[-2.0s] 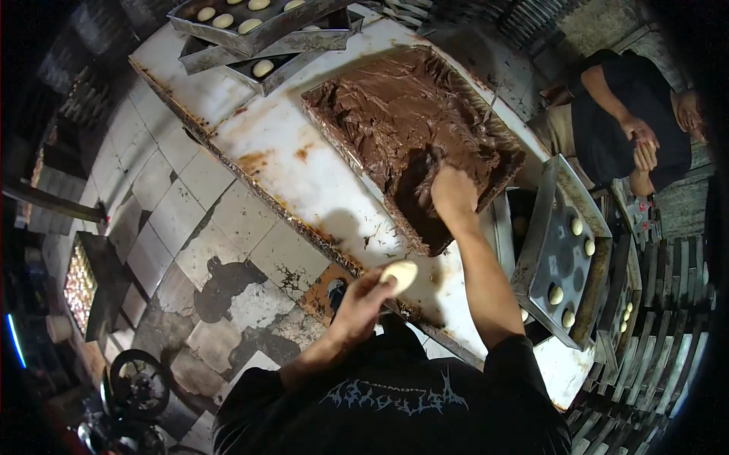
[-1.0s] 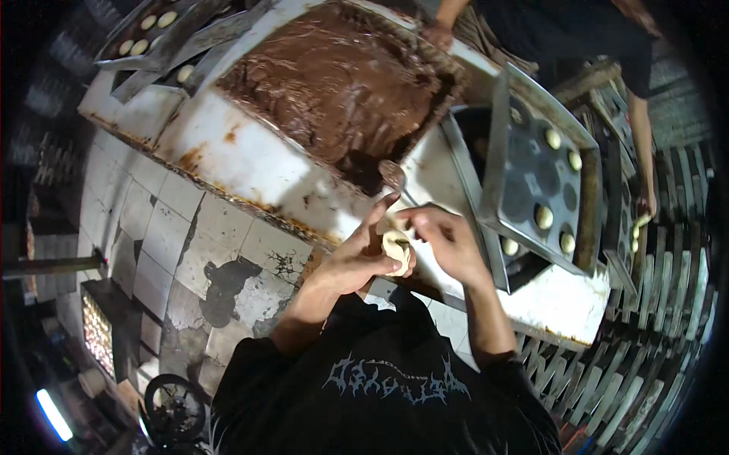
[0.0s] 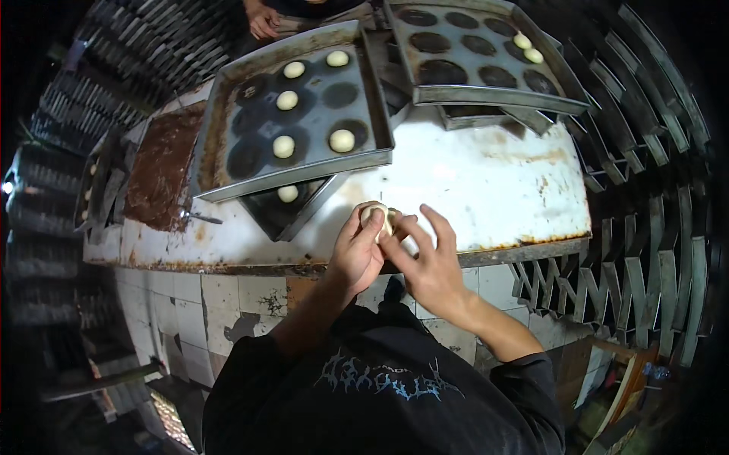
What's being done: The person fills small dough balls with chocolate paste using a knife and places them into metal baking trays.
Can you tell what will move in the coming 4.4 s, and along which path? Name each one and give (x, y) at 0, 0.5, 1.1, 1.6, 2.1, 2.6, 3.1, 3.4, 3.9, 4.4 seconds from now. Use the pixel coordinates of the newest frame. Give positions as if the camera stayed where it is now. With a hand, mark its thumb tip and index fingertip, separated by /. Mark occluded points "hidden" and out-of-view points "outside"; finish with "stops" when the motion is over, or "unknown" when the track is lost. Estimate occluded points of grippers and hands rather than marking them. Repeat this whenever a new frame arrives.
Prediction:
metal spoon: (200, 216) (200, 216) (200, 216) (200, 216) (200, 216) (200, 216) (197, 212) (175, 199) (153, 218) (200, 212)
pale dough ball: (377, 220) (424, 210) hidden hidden (239, 158) stops
pale dough ball: (533, 55) (533, 55) (533, 55) (533, 55) (533, 55) (357, 147) (203, 288) (181, 242) (136, 238) (144, 247)
left hand: (376, 209)/(383, 199) (421, 229)/(406, 190) (313, 287)/(318, 255) (284, 283)/(289, 252) (330, 283)/(333, 260) (297, 217)/(328, 200) (196, 294)/(203, 280) (186, 254)/(183, 237) (133, 244)/(140, 232) (141, 252)/(149, 229)
right hand: (408, 259)/(388, 237) (432, 184)/(428, 181) (427, 219)/(430, 208) (236, 169)/(238, 154) (531, 46)/(543, 44) (381, 183)/(374, 175) (200, 219)/(200, 208) (171, 201)/(173, 198) (153, 222)/(149, 217) (196, 217)/(195, 211)

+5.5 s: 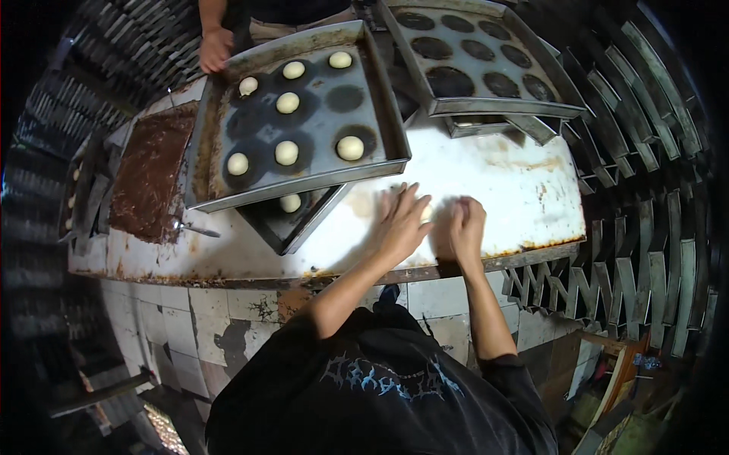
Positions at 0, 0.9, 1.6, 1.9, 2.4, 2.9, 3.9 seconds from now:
metal spoon: (196, 230) (196, 230) (196, 230) (196, 230) (196, 230) (196, 230) (145, 231)
pale dough ball: (425, 214) (437, 223) (343, 97) stops
pale dough ball: hidden hidden hidden hidden (554, 113) (240, 297) (142, 246)
metal baking tray with dark circles: (478, 55) (478, 55) (482, 54) (472, 54) (275, 96) stops
left hand: (425, 218)/(423, 196) (264, 287)/(269, 264) (342, 285)/(345, 263) (355, 282)/(357, 258) (363, 297)/(362, 275) (264, 295)/(262, 274) (129, 254)/(130, 239)
right hand: (452, 205)/(450, 202) (430, 219)/(430, 207) (543, 119)/(549, 124) (538, 110)/(542, 109) (549, 103)/(560, 107) (238, 287)/(235, 282) (143, 233)/(141, 229)

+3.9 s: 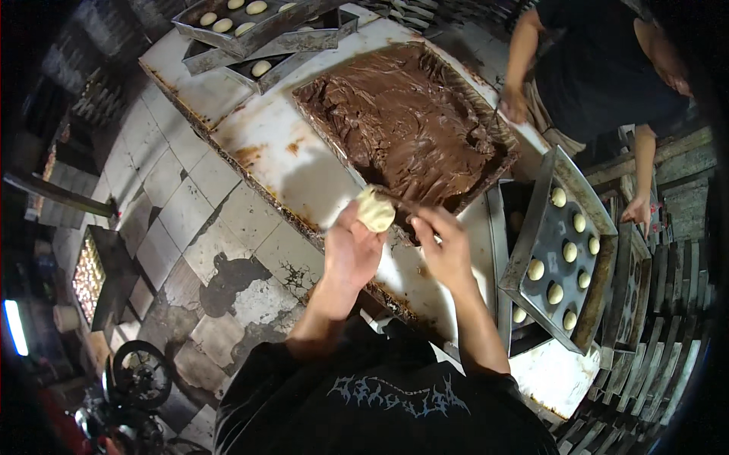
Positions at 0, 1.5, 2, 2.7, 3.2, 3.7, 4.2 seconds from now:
metal spoon: (402, 206) (448, 256) (448, 256) (448, 256) (448, 256) (448, 256) (445, 244)
pale dough ball: (375, 210) (555, 376) hidden hidden (571, 313) stops
pale dough ball: hidden hidden hidden hidden hidden (495, 374) (382, 300)
left hand: (348, 201)/(370, 188) (548, 380)/(560, 363) (504, 393)/(503, 379) (502, 388)/(504, 374) (483, 401)/(486, 385) (491, 372)/(498, 362) (384, 302)/(385, 276)
right hand: (413, 217)/(411, 206) (557, 383)/(559, 378) (565, 357)/(559, 361) (570, 313)/(576, 302) (612, 306)/(614, 310) (491, 393)/(499, 390) (442, 254)/(452, 247)

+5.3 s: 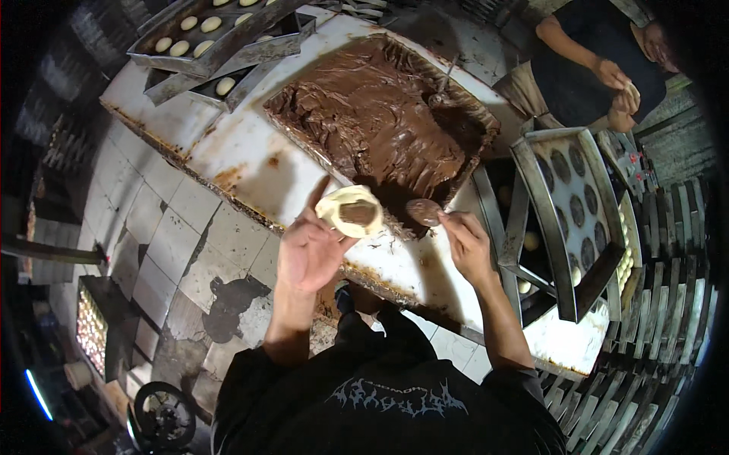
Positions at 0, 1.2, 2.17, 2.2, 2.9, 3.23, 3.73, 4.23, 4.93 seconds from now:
metal spoon: (435, 216) (452, 252) (452, 252) (452, 252) (452, 252) (452, 252) (452, 252) (432, 242) (434, 209)
pale dough ball: (350, 212) (571, 351) hidden hidden (592, 252) stops
pale dough ball: hidden hidden hidden hidden hidden hidden (503, 328) (388, 283) (381, 271)
left hand: (328, 220)/(333, 172) (576, 357)/(580, 334) (503, 366)/(513, 337) (504, 368)/(516, 338) (497, 366)/(501, 355) (486, 363)/(488, 352) (525, 332)/(526, 320) (394, 291)/(392, 266) (370, 265)/(383, 258)
right hand: (446, 227)/(439, 211) (573, 360)/(583, 357) (565, 318)/(560, 322) (560, 319)/(555, 322) (616, 244)/(611, 241) (605, 266)/(607, 267) (528, 371)/(528, 364) (433, 253)/(440, 242) (446, 207)/(447, 206)

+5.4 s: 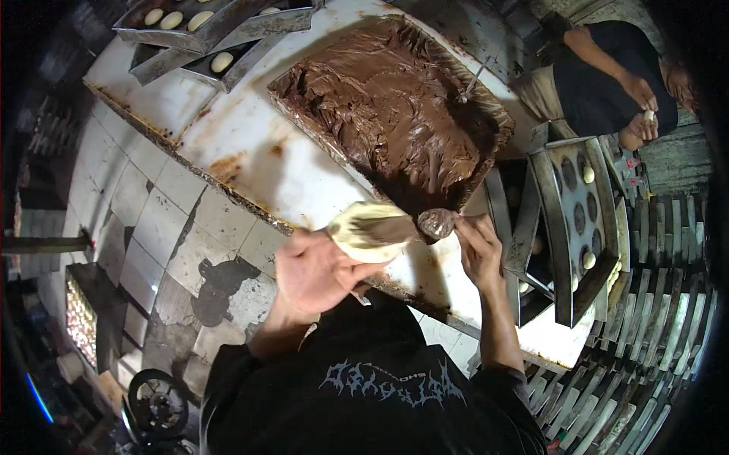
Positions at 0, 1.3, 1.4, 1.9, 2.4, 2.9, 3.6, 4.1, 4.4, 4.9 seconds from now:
metal spoon: (448, 223) (452, 240) (452, 240) (452, 240) (452, 240) (452, 240) (452, 240) (452, 240) (457, 235) (441, 211)
pale dough ball: (371, 231) (549, 337) (549, 329) (540, 342) (532, 352) (600, 246) stops
pale dough ball: hidden hidden hidden hidden hidden hidden (620, 272) (441, 310) (403, 278) (404, 266)
left hand: (321, 227)/(375, 208) (563, 343)/(561, 333) (560, 332)/(557, 324) (505, 369)/(506, 345) (496, 357)/(501, 337) (504, 355)/(506, 335) (536, 371)/(538, 345) (457, 326)/(462, 308) (419, 291)/(415, 271) (395, 266)/(409, 260)
right hand: (452, 235)/(449, 221) (545, 363)/(559, 350) (534, 363)/(541, 350) (539, 337)/(539, 337) (530, 351)/(531, 346) (610, 232)/(610, 237) (627, 282)/(627, 284) (484, 294)/(484, 289) (458, 246)/(461, 239) (457, 213)/(451, 202)

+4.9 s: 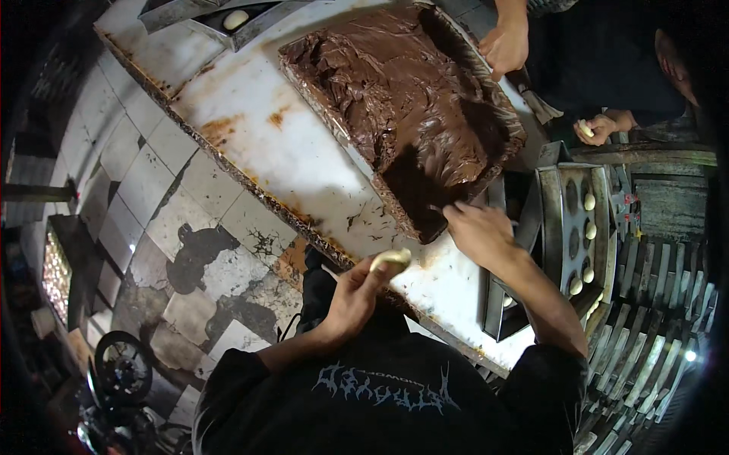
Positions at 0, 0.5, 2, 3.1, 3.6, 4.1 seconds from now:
metal spoon: (440, 210) (451, 234) (446, 248) stops
pale dough ball: (391, 262) (371, 215) (498, 341) (563, 258) stops
left hand: (384, 262)/(400, 257) (346, 241)/(372, 204) (505, 360)/(513, 333) (468, 363)/(478, 340) (449, 371)/(450, 350) (498, 386)/(508, 361)
right hand: (456, 216)/(451, 204) (457, 243)/(459, 235) (510, 341)/(512, 340) (575, 262)/(582, 251) (588, 296)/(585, 299) (594, 330)/(594, 329)

